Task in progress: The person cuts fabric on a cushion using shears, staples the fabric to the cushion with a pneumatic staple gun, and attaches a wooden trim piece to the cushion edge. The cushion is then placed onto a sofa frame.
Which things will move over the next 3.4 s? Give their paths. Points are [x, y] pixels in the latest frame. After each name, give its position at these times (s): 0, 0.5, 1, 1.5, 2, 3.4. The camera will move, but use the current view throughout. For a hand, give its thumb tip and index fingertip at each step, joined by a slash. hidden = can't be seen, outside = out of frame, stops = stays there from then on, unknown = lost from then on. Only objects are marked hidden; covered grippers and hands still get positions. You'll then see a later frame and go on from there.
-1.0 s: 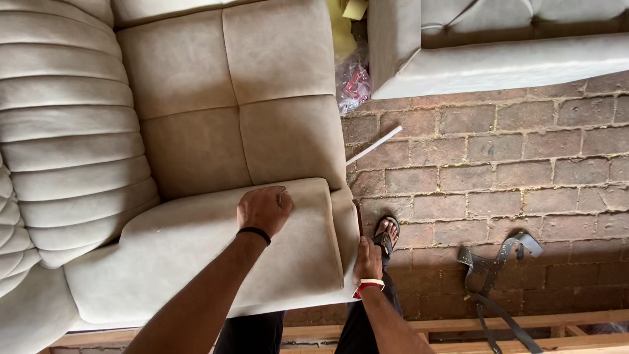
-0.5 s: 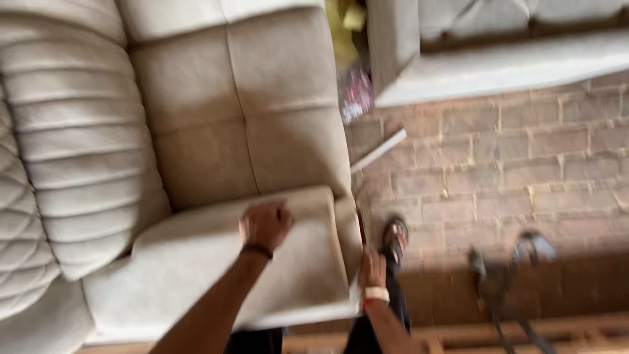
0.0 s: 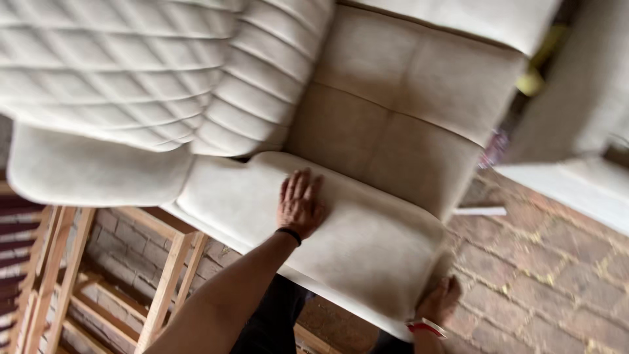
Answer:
light grey upholstered armrest cushion: [310, 236] [304, 226] [292, 217] [281, 213] stops
left hand: [320, 201]/[317, 176] [240, 198]/[224, 175] [240, 203]/[225, 178] [190, 225]/[177, 215] [199, 212]/[212, 225] [363, 297]/[354, 274]
right hand: [445, 276]/[450, 270] [299, 205]/[321, 171] [280, 198]/[289, 161] [282, 191]/[286, 155] [281, 189]/[285, 155] [475, 318]/[471, 300]

